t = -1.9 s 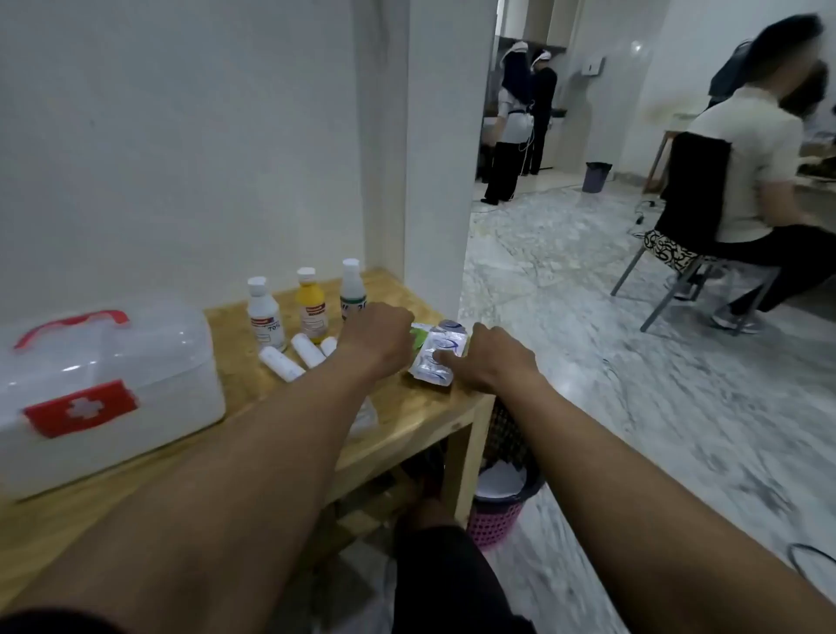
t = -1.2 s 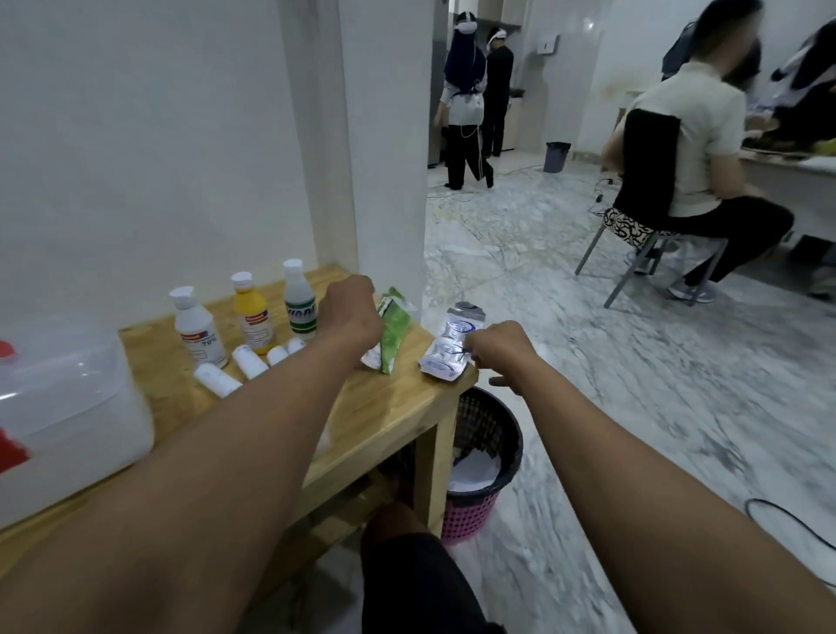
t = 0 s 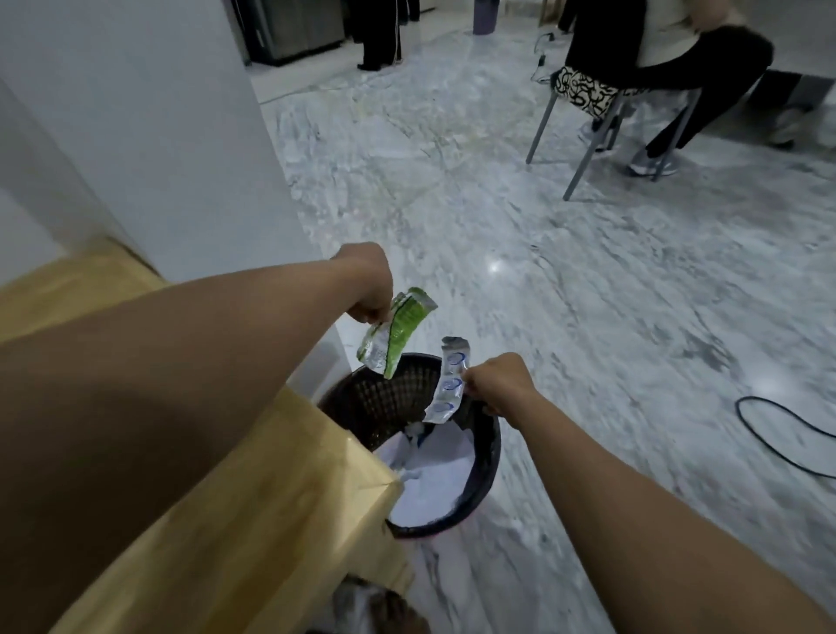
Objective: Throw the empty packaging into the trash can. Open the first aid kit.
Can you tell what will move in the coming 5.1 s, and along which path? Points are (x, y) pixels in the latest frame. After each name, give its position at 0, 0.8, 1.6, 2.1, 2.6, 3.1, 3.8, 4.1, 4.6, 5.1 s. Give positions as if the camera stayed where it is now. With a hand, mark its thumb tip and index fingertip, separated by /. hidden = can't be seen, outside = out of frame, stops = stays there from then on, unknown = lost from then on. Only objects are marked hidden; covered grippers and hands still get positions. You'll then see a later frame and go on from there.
green empty packet: (396, 331) (395, 448) hidden hidden hidden hidden hidden hidden hidden hidden
silver foil packet: (448, 380) (432, 468) (432, 468) hidden hidden hidden hidden hidden hidden hidden
left hand: (388, 312)/(379, 309) (405, 323)/(381, 320) outside unknown
right hand: (473, 384)/(490, 374) (462, 375)/(467, 383) (202, 254)/(252, 143) unknown

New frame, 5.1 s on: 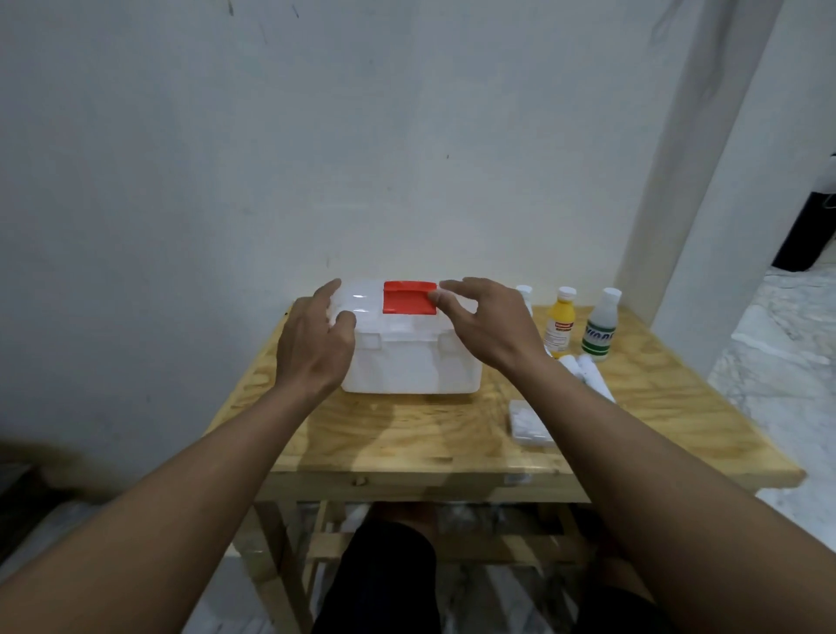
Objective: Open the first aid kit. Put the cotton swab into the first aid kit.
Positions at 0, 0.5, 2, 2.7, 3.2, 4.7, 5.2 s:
white first aid box with red latch: (409, 342) (410, 349) (404, 371) (407, 363) stops
clear cotton swab case: (529, 422) (529, 422) (529, 422) (529, 422) (529, 422) (547, 366) (481, 324)
left hand: (344, 312)/(335, 278) (348, 265)/(340, 263) (362, 295)/(350, 304) (359, 306)/(348, 300) (367, 280)/(360, 281) (422, 328)/(403, 294) (381, 301)/(372, 279)
right hand: (437, 287)/(441, 282) (432, 248)/(451, 256) (465, 309)/(469, 311) (456, 321)/(473, 299) (485, 310)/(491, 294) (548, 396)/(544, 340) (447, 317)/(483, 304)

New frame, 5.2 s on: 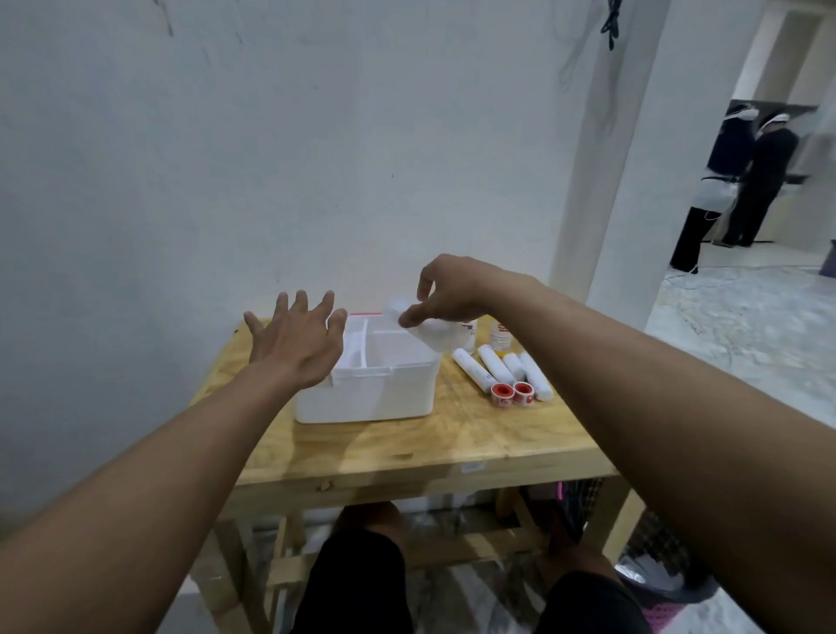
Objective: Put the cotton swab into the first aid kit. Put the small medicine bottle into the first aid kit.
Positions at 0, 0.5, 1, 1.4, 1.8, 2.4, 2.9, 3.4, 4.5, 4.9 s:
clear cotton swab case: (431, 328) (406, 348) hidden hidden hidden hidden hidden hidden hidden hidden
small red and white roll: (502, 393) (502, 393) (502, 393) (502, 393) (502, 393) (502, 393) (502, 393) hidden (510, 406) (494, 353)
small red and white roll: (524, 392) (524, 392) (524, 392) (524, 392) (524, 392) (524, 392) (524, 392) (524, 392) (531, 397) (530, 350)
left hand: (336, 310)/(326, 291) (333, 325)/(322, 305) (328, 334)/(320, 310) (329, 332)/(323, 308) (330, 334)/(326, 308) (336, 326)/(331, 309) (441, 317)/(426, 296) (531, 400)/(520, 376) (522, 408)/(509, 394) (503, 351)/(497, 345)
right hand: (400, 321)/(432, 309) (380, 329)/(411, 318) (367, 366)/(389, 352) (395, 366)/(398, 357) (373, 371)/(383, 364) (391, 337)/(392, 345) (496, 305)/(486, 297) (545, 366)/(532, 346) (524, 399)/(531, 394) (522, 354)/(525, 339)

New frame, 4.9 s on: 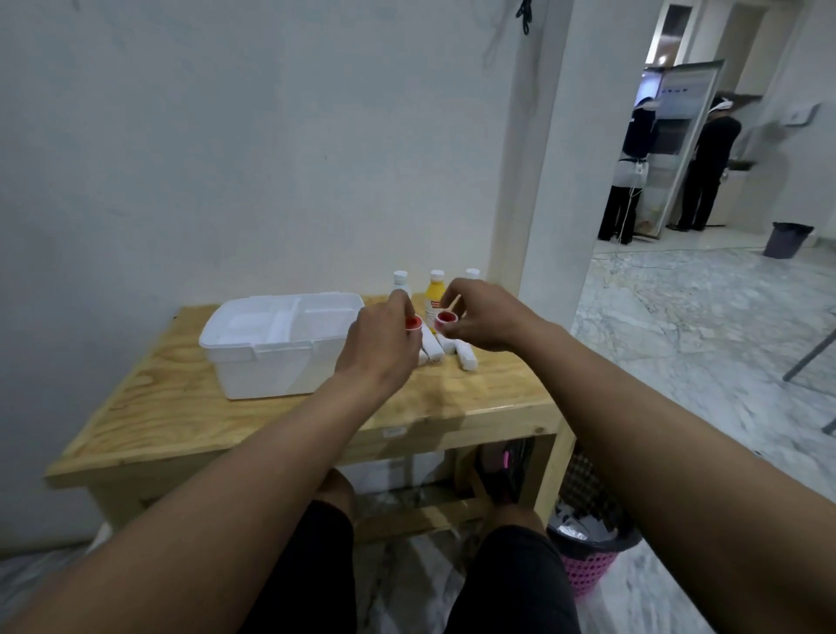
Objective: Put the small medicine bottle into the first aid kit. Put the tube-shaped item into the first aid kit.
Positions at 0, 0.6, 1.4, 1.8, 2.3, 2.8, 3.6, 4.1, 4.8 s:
small red and white roll: (413, 324) (250, 305) (230, 329) (222, 340) (227, 337) (218, 338) stops
small red and white roll: (447, 320) (317, 293) (252, 320) (245, 324) (246, 331) stops
short white roll: (444, 338) (444, 338) (444, 338) (444, 338) (444, 338) (444, 338) (444, 338) (455, 327) (471, 310)
white tube-shaped roll: (466, 354) (466, 354) (466, 354) (466, 354) (466, 354) (466, 354) (466, 354) (479, 346) (498, 324)
left hand: (415, 320)/(410, 315) (255, 309)/(251, 303) (223, 337)/(211, 333) (219, 337)/(207, 334) (204, 334)/(205, 334) (296, 282)/(288, 267) (438, 322)/(438, 320) (448, 328)/(447, 329) (476, 299)/(464, 296)
right hand: (437, 323)/(442, 310) (307, 295)/(313, 288) (241, 321)/(248, 311) (238, 332)/(242, 313) (243, 331)/(249, 316) (347, 289)/(337, 278) (463, 339)/(473, 335) (481, 347)/(492, 340) (503, 329)/(515, 334)

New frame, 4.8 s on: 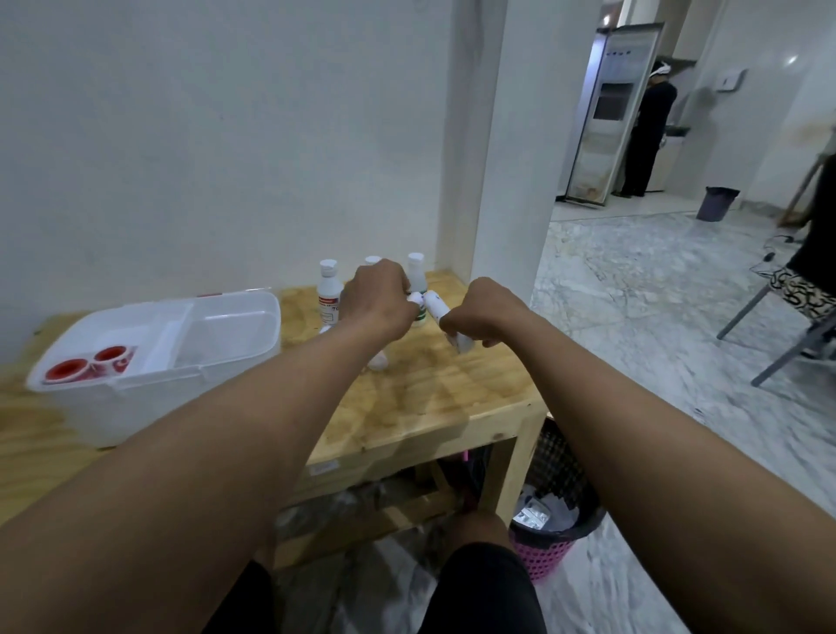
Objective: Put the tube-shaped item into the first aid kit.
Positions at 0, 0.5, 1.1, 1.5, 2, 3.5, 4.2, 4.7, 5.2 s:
white tube-shaped roll: (331, 348) (331, 348) (331, 348) hidden hidden (325, 334) (349, 295) (191, 242) (170, 263)
white tube-shaped roll: (378, 359) (378, 359) hidden hidden hidden (378, 342) (407, 311) (288, 269) (244, 272)
short white roll: (415, 303) (256, 249) (98, 316) (116, 337) hidden (122, 334) (122, 334) hidden hidden
white tube-shaped roll: (447, 320) (331, 267) (157, 309) (157, 340) stops
left hand: (420, 291)/(406, 288) (252, 243)/(240, 231) (103, 307)/(85, 301) (109, 322)/(96, 316) (102, 308)/(105, 306) (350, 354)/(347, 339) (342, 316)/(326, 281) (184, 230)/(191, 262) (167, 267)/(154, 207)
right hand: (452, 327)/(466, 333) (336, 281)/(350, 281) (152, 313)/(172, 303) (140, 330)/(164, 321) (186, 301)/(205, 314) (394, 331)/(363, 346) (416, 312)/(396, 315) (291, 285)/(288, 239) (234, 272)/(245, 243)

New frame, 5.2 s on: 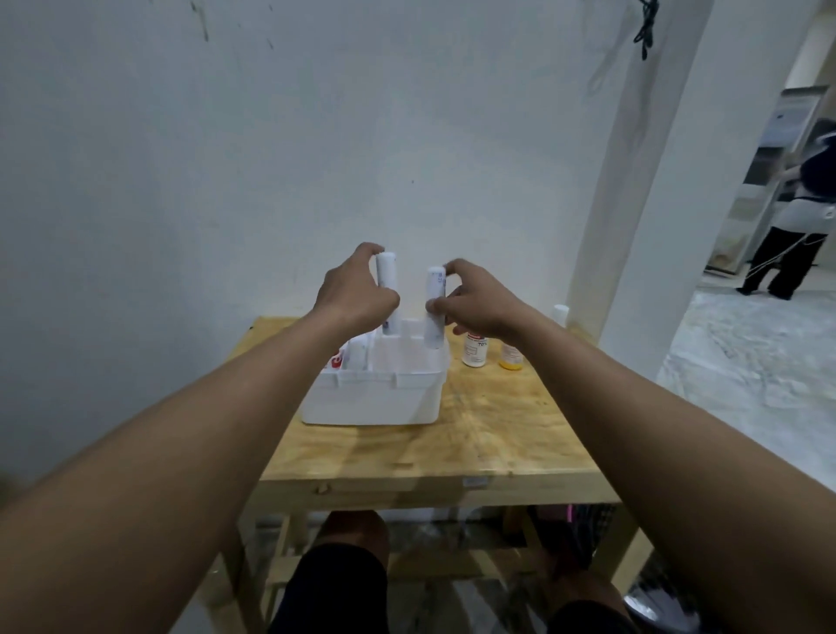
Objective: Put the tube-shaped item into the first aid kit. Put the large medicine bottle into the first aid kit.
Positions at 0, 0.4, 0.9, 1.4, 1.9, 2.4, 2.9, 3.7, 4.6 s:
white tube-shaped roll: (389, 293) (386, 307) (393, 343) (394, 362) (392, 366) (392, 366) (389, 364) (381, 364) hidden
white tube-shaped roll: (435, 306) (428, 320) (426, 345) (426, 359) (429, 364) (428, 364) (424, 363) (423, 365) hidden
left hand: (389, 296)/(384, 251) (382, 305)/(393, 275) (395, 336)/(401, 321) (401, 363)/(406, 351) (404, 359)/(399, 350) (400, 355)/(403, 352) (402, 346)/(399, 345) (416, 318)/(412, 324) (487, 312)/(493, 300)
right hand: (431, 305)/(437, 283) (424, 313)/(432, 289) (428, 341)/(414, 324) (431, 357)/(414, 349) (428, 350)/(414, 354) (424, 351)/(418, 355) (428, 350)/(416, 357) (446, 321)/(437, 326) (528, 307)/(517, 296)

